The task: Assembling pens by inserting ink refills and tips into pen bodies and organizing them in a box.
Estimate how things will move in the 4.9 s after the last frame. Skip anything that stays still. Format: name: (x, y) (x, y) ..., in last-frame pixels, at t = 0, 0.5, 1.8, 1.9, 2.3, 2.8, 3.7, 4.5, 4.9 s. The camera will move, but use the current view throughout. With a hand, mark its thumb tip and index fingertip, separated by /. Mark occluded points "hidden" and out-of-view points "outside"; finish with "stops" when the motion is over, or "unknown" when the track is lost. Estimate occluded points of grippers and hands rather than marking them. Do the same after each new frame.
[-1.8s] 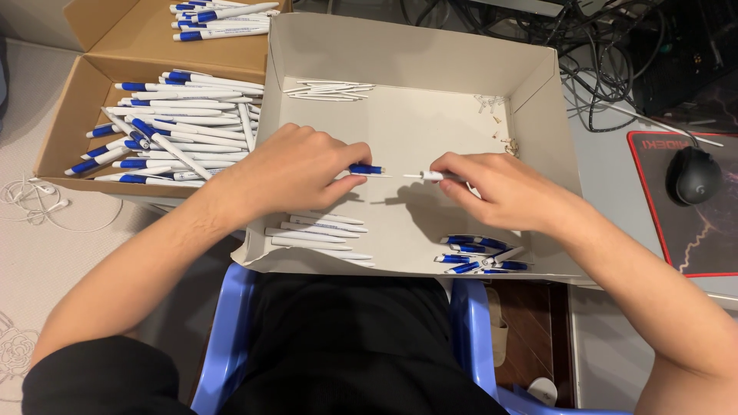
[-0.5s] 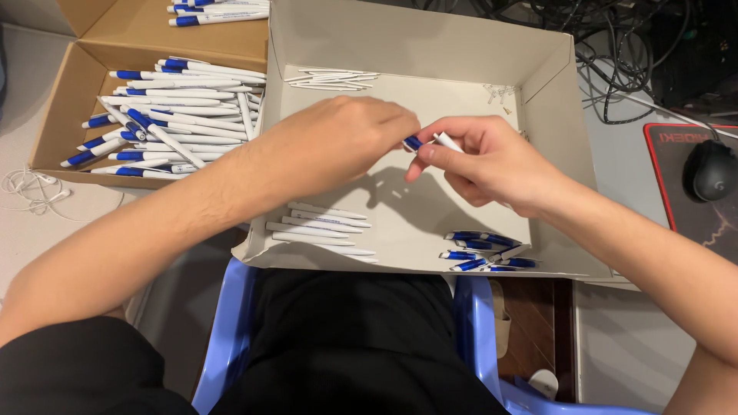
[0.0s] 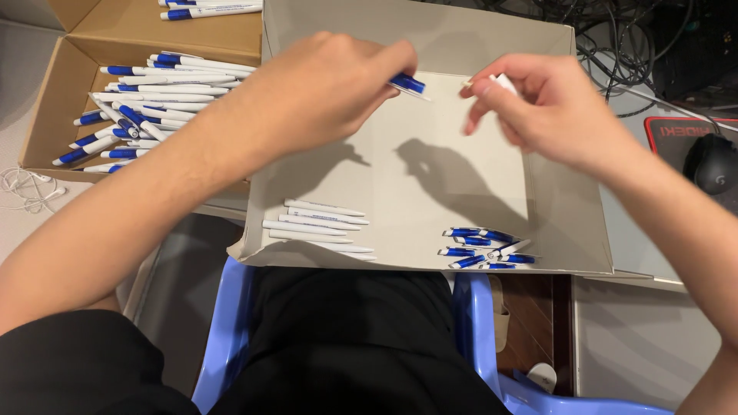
blue pen cap with clip: (408, 84) (343, 76) (440, 203) (455, 206) (486, 224) stops
white pen barrel: (504, 85) hidden hidden hidden hidden hidden (479, 150) (462, 158) (471, 169)
thin white ink refill: hidden hidden hidden hidden (471, 144) (449, 136) (387, 154) hidden hidden
left hand: (391, 88)/(389, 76) (344, 88)/(328, 78) (421, 191)/(417, 191) (431, 189)/(432, 194) (468, 218)/(478, 224) (435, 164)/(434, 139) (350, 160)/(347, 162) (284, 77)/(291, 75) (296, 63)/(311, 72)
right hand: (476, 85)/(464, 103) (549, 118)/(544, 126) (481, 148)/(495, 152) (485, 151)/(502, 153) (501, 152)/(516, 158) (488, 148)/(460, 135) (457, 169)/(450, 151) (447, 170)/(453, 166) (464, 174)/(460, 174)

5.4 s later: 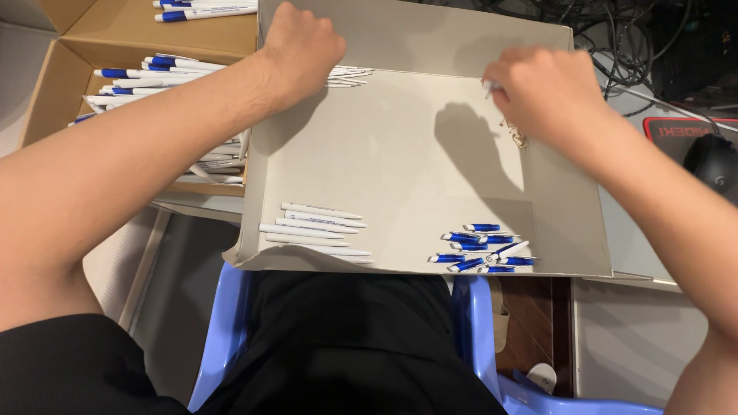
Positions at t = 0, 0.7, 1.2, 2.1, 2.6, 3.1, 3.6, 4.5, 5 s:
white pen barrel: (489, 85) (454, 101) (365, 173) (320, 202) (320, 202) hidden hidden hidden hidden
white pen barrel with print: (163, 144) (163, 144) (163, 144) (163, 144) (176, 146) (425, 173) (429, 175) (431, 169) (423, 174)
blue pen cap with clip: (123, 116) (123, 116) (123, 116) hidden hidden hidden (382, 169) stops
left hand: (298, 62)/(309, 75) (389, 116)/(385, 88) (333, 166)/(335, 165) (181, 79)/(210, 88) (163, 142)/(178, 136) (382, 178)/(401, 154) (382, 183)/(387, 166) (383, 176)/(383, 162) (384, 182)/(384, 171)
right hand: (509, 88)/(500, 87) (483, 109)/(450, 100) (402, 187)/(397, 163) (450, 185)/(443, 162) (471, 185)/(462, 165) (428, 185)/(414, 136) (443, 171)/(428, 172) (439, 175)/(427, 170) (442, 171)/(446, 189)

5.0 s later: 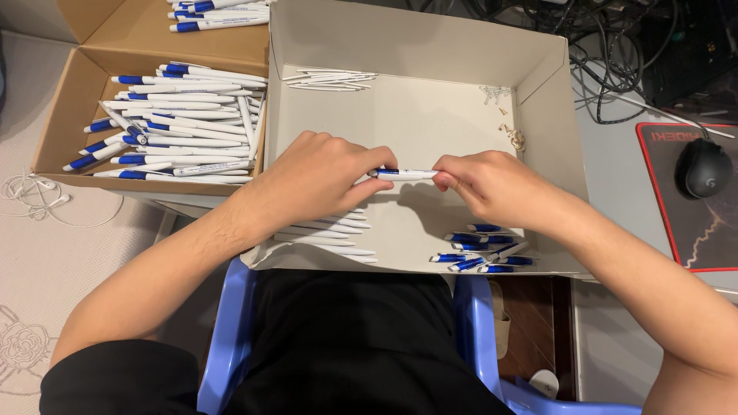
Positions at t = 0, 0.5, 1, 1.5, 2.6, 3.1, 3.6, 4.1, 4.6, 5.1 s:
right hand: (441, 175)/(446, 192) (436, 174)/(439, 184) (437, 174)/(436, 175) (439, 171)/(433, 180) (436, 172)/(437, 183) (436, 174)/(435, 186) (439, 172)/(433, 185) (438, 179)/(428, 181) (435, 191)/(430, 175) (438, 189)/(432, 175)

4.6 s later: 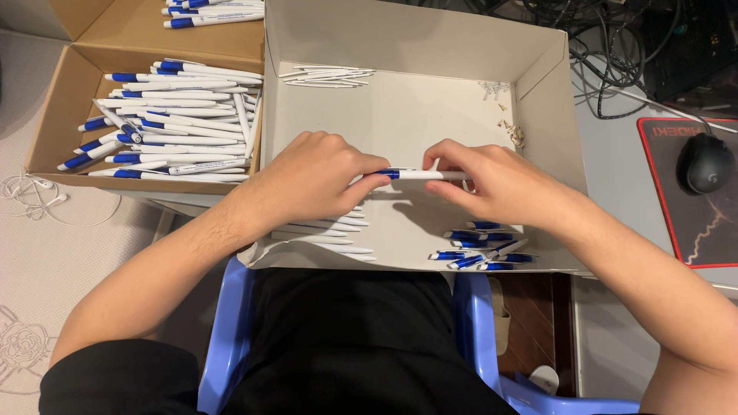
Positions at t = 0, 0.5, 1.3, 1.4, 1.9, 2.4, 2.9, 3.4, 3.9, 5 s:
white pen barrel with print: (434, 175) (434, 176) (436, 175) (436, 174) (440, 164) (442, 164) (427, 178) (431, 175) (436, 169) (447, 187)
blue pen cap with clip: (389, 174) (390, 175) (392, 174) (393, 174) (392, 164) (381, 155) (373, 143) (374, 138) (265, 132) (405, 162)
thin white ink refill: hidden hidden hidden hidden hidden hidden (396, 184) (396, 175) (357, 171) (410, 175)
left hand: (380, 180)/(391, 174) (379, 180)/(392, 175) (380, 181)/(386, 184) (379, 179)/(377, 191) (378, 168)/(374, 176) (373, 172)/(380, 154) (386, 186)/(364, 173) (377, 181)/(365, 167) (297, 173)/(267, 160) (398, 175)/(385, 168)
right hand: (434, 188)/(429, 172) (436, 186)/(430, 173) (436, 183)/(434, 174) (438, 182)/(436, 173) (443, 176)/(440, 163) (444, 172)/(438, 162) (434, 181)/(415, 177) (437, 179)/(423, 174) (443, 174)/(426, 166) (452, 182)/(437, 183)

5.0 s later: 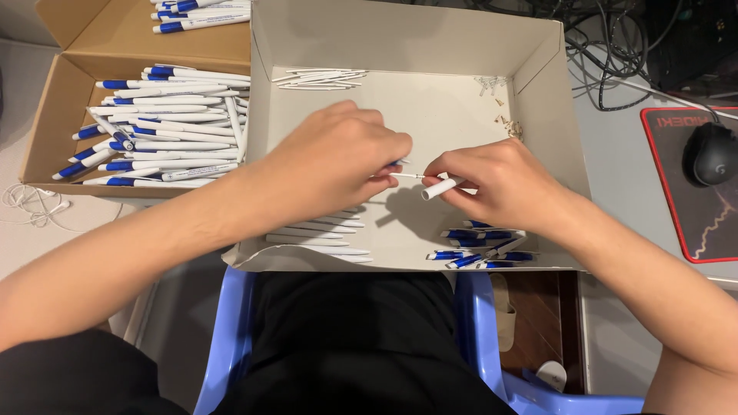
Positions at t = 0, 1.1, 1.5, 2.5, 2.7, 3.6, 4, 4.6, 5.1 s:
white pen barrel with print: (442, 187) (487, 89) (483, 74) (413, 158) (363, 179) (282, 200) (304, 195) stops
blue pen cap with clip: (398, 163) (323, 90) (327, 59) (339, 53) (341, 56) (324, 61) (332, 86) (388, 143) (401, 140)
thin white ink refill: (404, 175) (348, 99) (338, 61) hidden hidden hidden hidden hidden hidden
left hand: (391, 176)/(378, 170) (324, 103)/(299, 111) (314, 86)/(301, 78) (306, 65)/(309, 66) (338, 81)/(314, 62) (330, 94)/(302, 64) (324, 102)/(331, 84) (388, 163)/(385, 133) (396, 140)/(415, 129)
right hand: (447, 182)/(432, 183) (488, 101)/(478, 93) (543, 77)/(525, 83) (442, 165)/(419, 168) (388, 182)/(379, 186) (309, 209)/(284, 194) (384, 158)/(378, 160) (409, 154)/(390, 158) (402, 168)/(380, 153)

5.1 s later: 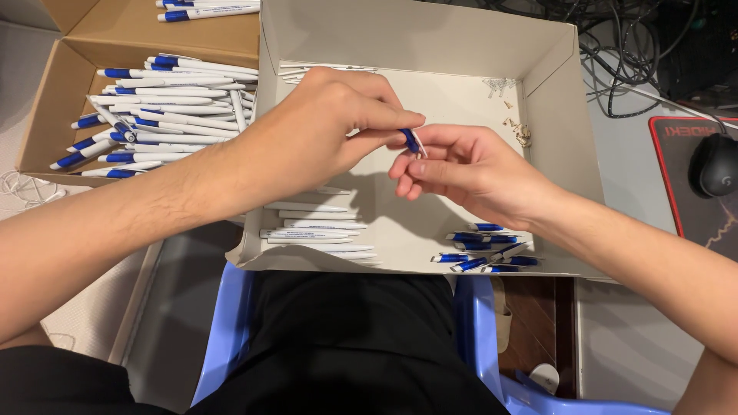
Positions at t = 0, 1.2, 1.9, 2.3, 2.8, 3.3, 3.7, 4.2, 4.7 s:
blue pen cap with clip: (413, 141) (392, 149) (461, 205) (493, 222) (507, 232) stops
left hand: (408, 141)/(428, 131) (376, 149)/(373, 144) (438, 197)/(448, 193) (463, 213)/(470, 218) (459, 196)/(481, 205) (174, 60)/(168, 54) (179, 85)/(179, 77) (182, 82)/(185, 83) unknown
right hand: (412, 169)/(389, 153) (519, 107)/(503, 106) (480, 139)/(481, 132) (475, 151)/(483, 149) (466, 210)/(491, 216) (481, 232)/(495, 226) (480, 245)/(500, 223) (473, 221)/(495, 206) (473, 183)/(479, 178)

